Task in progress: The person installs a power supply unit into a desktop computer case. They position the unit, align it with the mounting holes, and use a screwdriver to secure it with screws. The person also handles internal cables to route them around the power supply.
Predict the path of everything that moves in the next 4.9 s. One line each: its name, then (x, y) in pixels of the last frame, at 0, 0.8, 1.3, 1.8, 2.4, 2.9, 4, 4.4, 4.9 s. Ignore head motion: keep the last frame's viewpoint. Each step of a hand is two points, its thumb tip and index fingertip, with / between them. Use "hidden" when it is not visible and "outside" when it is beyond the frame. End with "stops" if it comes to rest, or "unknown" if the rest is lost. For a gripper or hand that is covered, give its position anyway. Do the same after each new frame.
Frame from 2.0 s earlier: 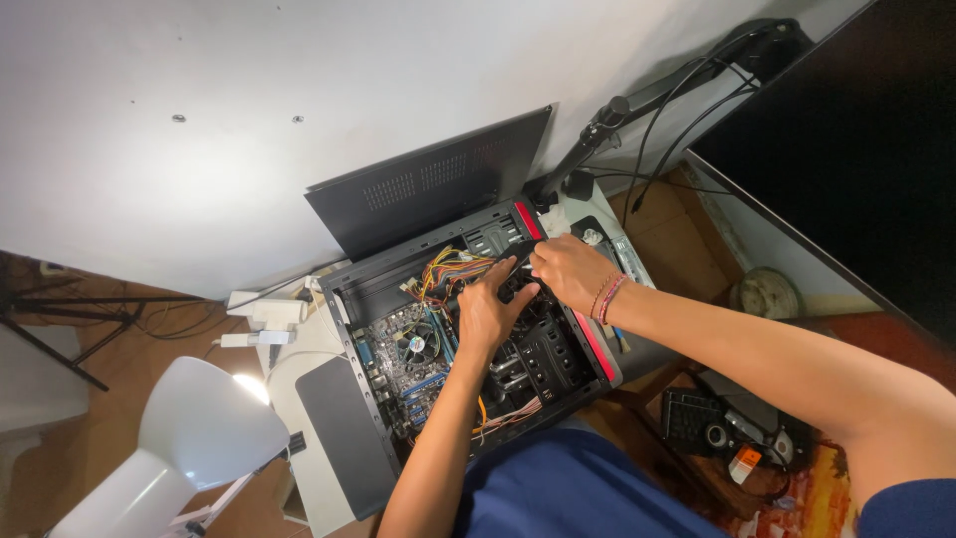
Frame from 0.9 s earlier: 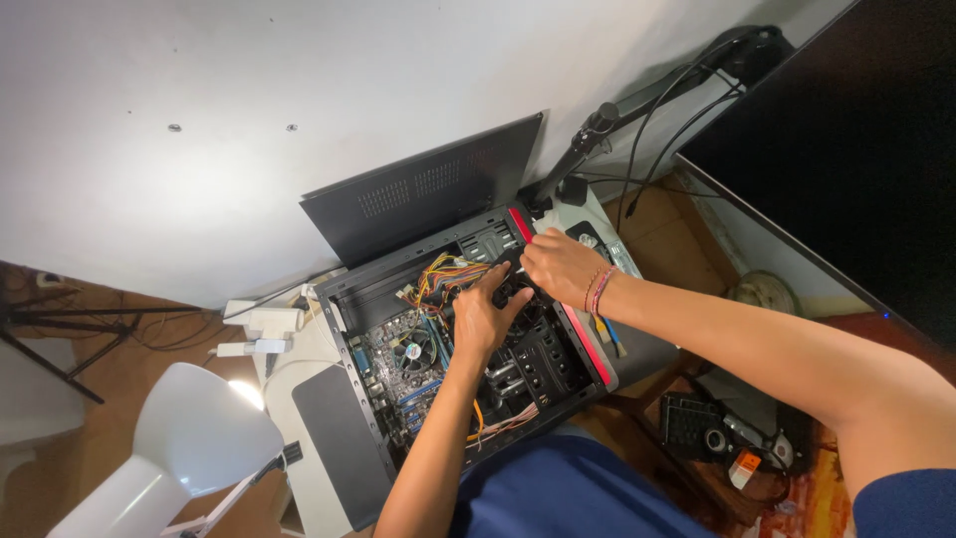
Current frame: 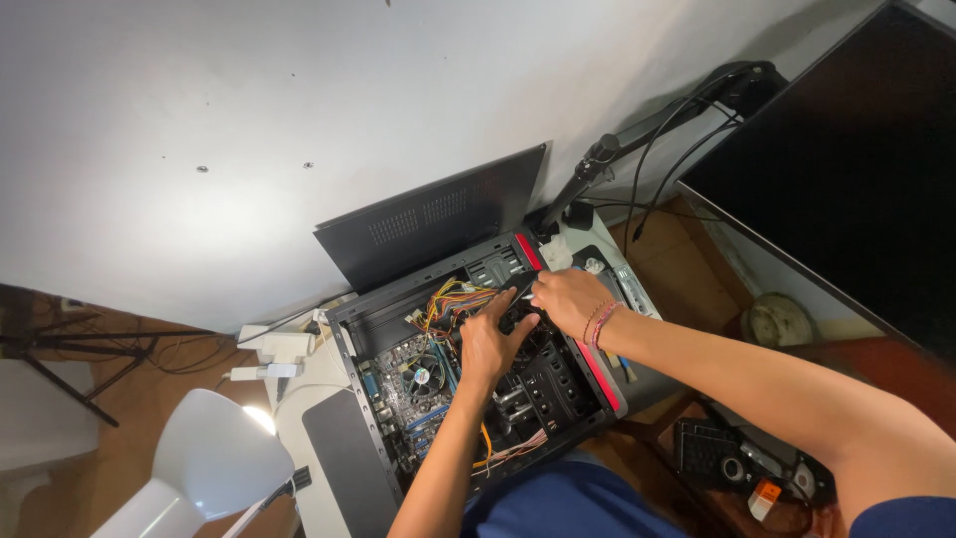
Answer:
left hand: (536, 319)/(511, 288) (537, 321)/(511, 290) (536, 321)/(509, 290) (537, 322)/(510, 290) (527, 308)/(521, 292) stops
right hand: (537, 303)/(546, 301) (537, 303)/(546, 301) (537, 304)/(536, 298) (536, 305)/(542, 301) (540, 303)/(536, 277) (548, 301)/(547, 300) (532, 308)/(529, 304) (531, 303)/(542, 303) (539, 308)/(534, 303)

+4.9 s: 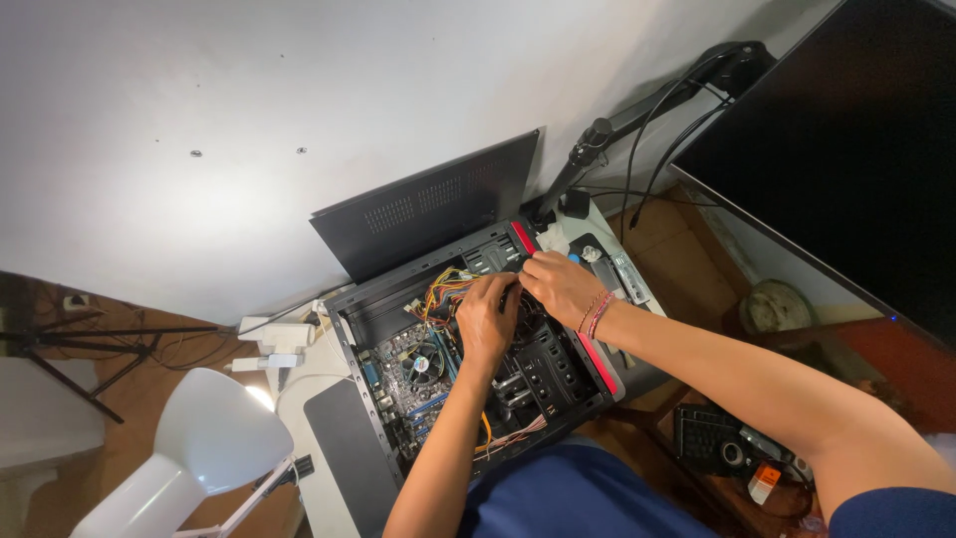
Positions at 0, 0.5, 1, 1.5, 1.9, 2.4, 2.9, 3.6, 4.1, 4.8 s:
black power supply unit with yellow label: (512, 294) (520, 288) (535, 288) (552, 287) (554, 285) (554, 286) (556, 287) (547, 302) (548, 305) (559, 297)
blue-handled screwdriver: hidden (544, 277) (598, 274) (611, 333) (606, 322) hidden hidden hidden hidden hidden
small metal screw: hidden hidden hidden hidden hidden hidden hidden (528, 272) (530, 276) (566, 264)
left hand: (518, 286)/(513, 277) (524, 282)/(518, 279) (526, 279)/(518, 278) (533, 275)/(525, 271) (528, 274)/(522, 272) (525, 275)/(517, 272) (526, 276)/(520, 273) (531, 279)/(528, 272) (536, 282)/(529, 274) (546, 284)/(530, 270)
right hand: (535, 289)/(530, 285) (542, 283)/(540, 274) (592, 276)/(598, 274) (613, 316)/(617, 315) (606, 331)/(609, 311) (601, 331)/(598, 315) (593, 289)/(592, 271) (531, 272)/(530, 288) (530, 278)/(524, 284) (579, 259)/(566, 267)

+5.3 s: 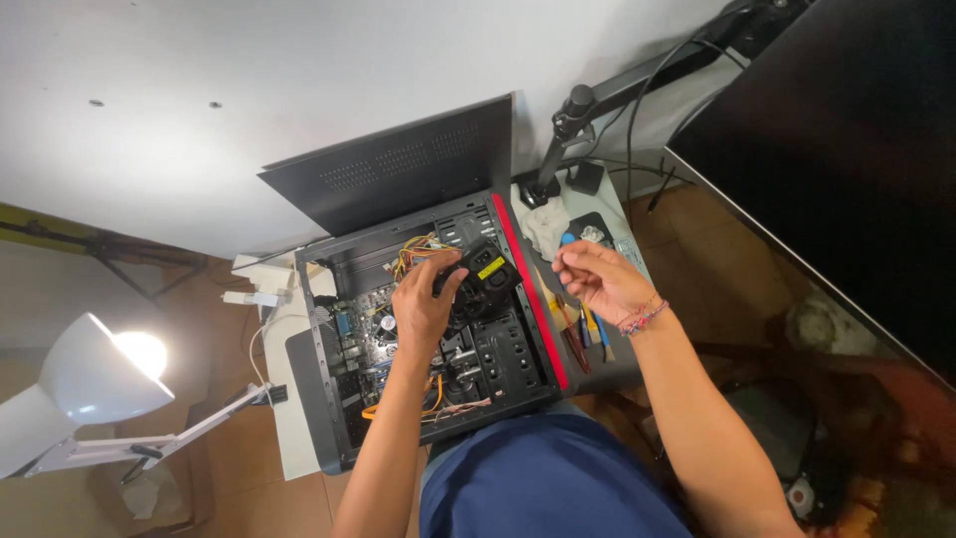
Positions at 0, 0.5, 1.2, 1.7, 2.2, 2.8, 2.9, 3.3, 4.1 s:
black power supply unit with yellow label: (476, 282) (479, 278) (477, 278) (475, 283) (474, 286) (468, 286) (466, 288) (449, 288) (439, 291)
blue-handled screwdriver: (603, 335) (603, 335) (603, 335) (595, 322) (587, 310) (542, 277) (521, 282) (451, 311) (347, 338)
small metal screw: (559, 257) (617, 282) hidden hidden hidden hidden hidden hidden hidden
left hand: (465, 270)/(451, 255) (466, 269)/(450, 246) (454, 262)/(443, 243) (449, 265)/(444, 260) (449, 267)/(443, 264) (444, 282)/(441, 265) (442, 283)/(440, 266) (432, 283)/(438, 259) (427, 283)/(432, 259)
right hand: (572, 256)/(565, 256) (619, 281)/(620, 278) (618, 306)/(616, 302) (576, 332)/(590, 327) (586, 314)/(597, 312) (578, 273)/(573, 273) (568, 279)/(564, 279) (534, 304)/(535, 295) (485, 314)/(494, 304)

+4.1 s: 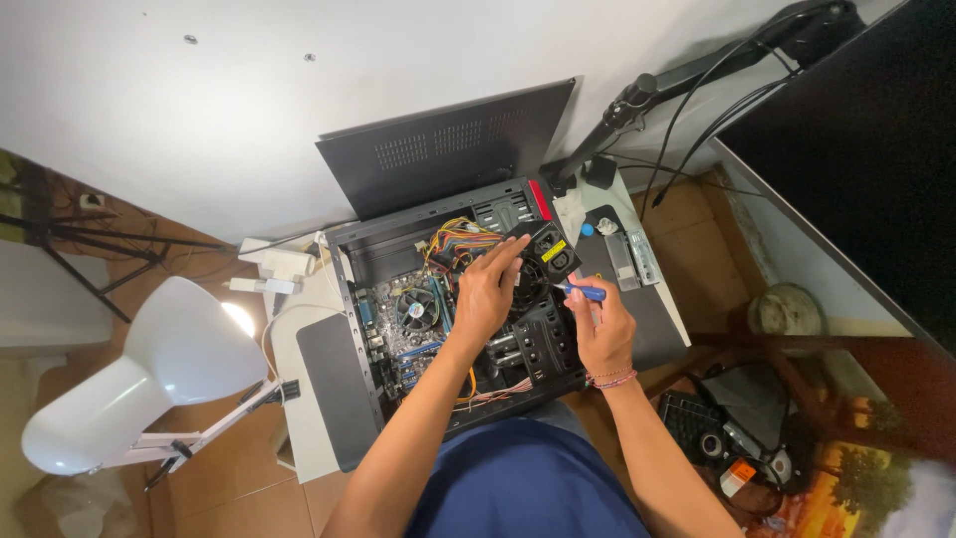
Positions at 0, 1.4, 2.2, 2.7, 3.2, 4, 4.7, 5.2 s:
blue-handled screwdriver: (584, 291) (565, 286) (553, 287) (562, 283) (570, 280) (563, 279) stops
left hand: (518, 260)/(525, 234) (530, 322)/(528, 230) stops
right hand: (576, 291)/(581, 281) (558, 289)/(577, 289) (564, 300)/(574, 295) (559, 286)/(579, 287) (562, 285)/(583, 292) (579, 295)/(579, 295) (558, 277)/(584, 290) (564, 289)/(572, 286)

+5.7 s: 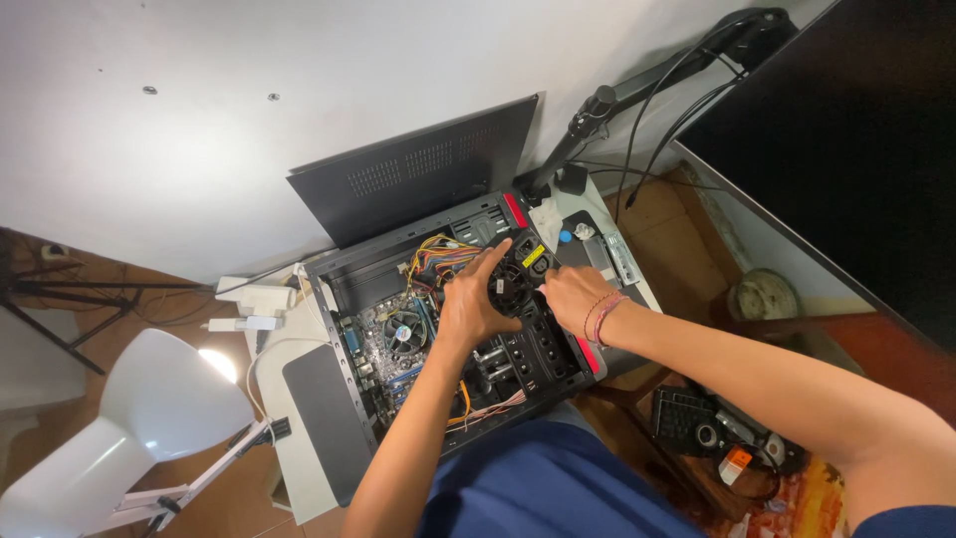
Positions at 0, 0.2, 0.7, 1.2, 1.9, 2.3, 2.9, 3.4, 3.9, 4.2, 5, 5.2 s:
right hand: (542, 291)/(561, 292) (544, 292)/(563, 294) (558, 300)/(561, 297) (537, 287)/(556, 283) (546, 283)/(563, 303) (544, 292)/(561, 289) (543, 287)/(565, 294) (549, 284)/(563, 308) (551, 300)/(568, 295) (567, 299)/(566, 295) (546, 292)/(569, 311) (545, 297)/(564, 304)

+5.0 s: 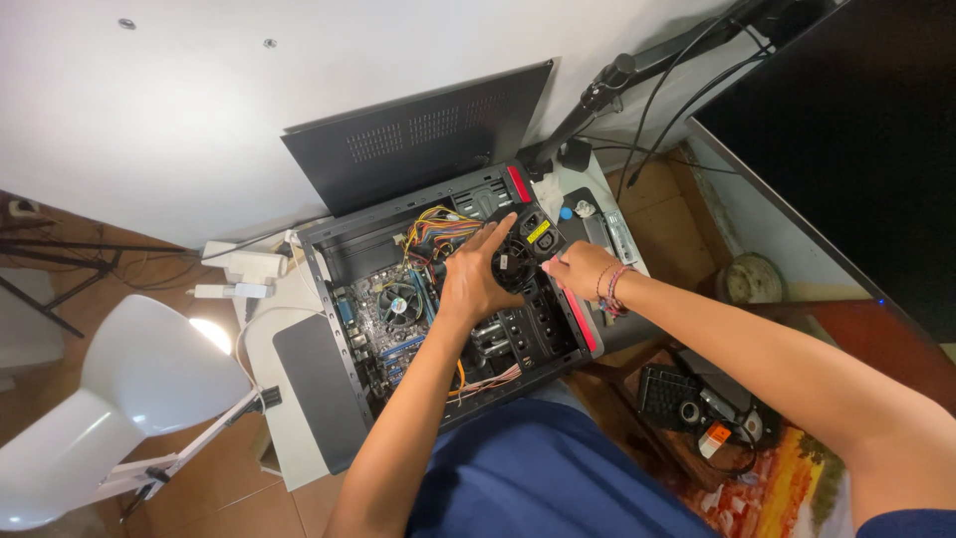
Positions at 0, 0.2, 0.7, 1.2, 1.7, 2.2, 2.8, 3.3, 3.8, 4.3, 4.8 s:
blue-handled screwdriver: (545, 265) (549, 266) (546, 268) (543, 270) hidden hidden (565, 266) (568, 273) (561, 278) (552, 273) (545, 272)
left hand: (519, 304)/(513, 212) (522, 302)/(513, 214) (516, 303)/(509, 216) (515, 307)/(508, 218) (520, 293)/(513, 219) (531, 266)/(538, 239) (536, 265)/(542, 260) (535, 290)/(542, 236) (525, 288)/(516, 205) stops
right hand: (545, 267)/(567, 287) (544, 272)/(562, 280) (563, 275)/(565, 269) (544, 278)/(554, 261) (533, 256)/(545, 254) (534, 247)/(551, 242) (548, 261)/(561, 265) (553, 272)/(561, 278) (551, 278)/(554, 297) (552, 278)/(560, 271) (572, 279)/(569, 268)

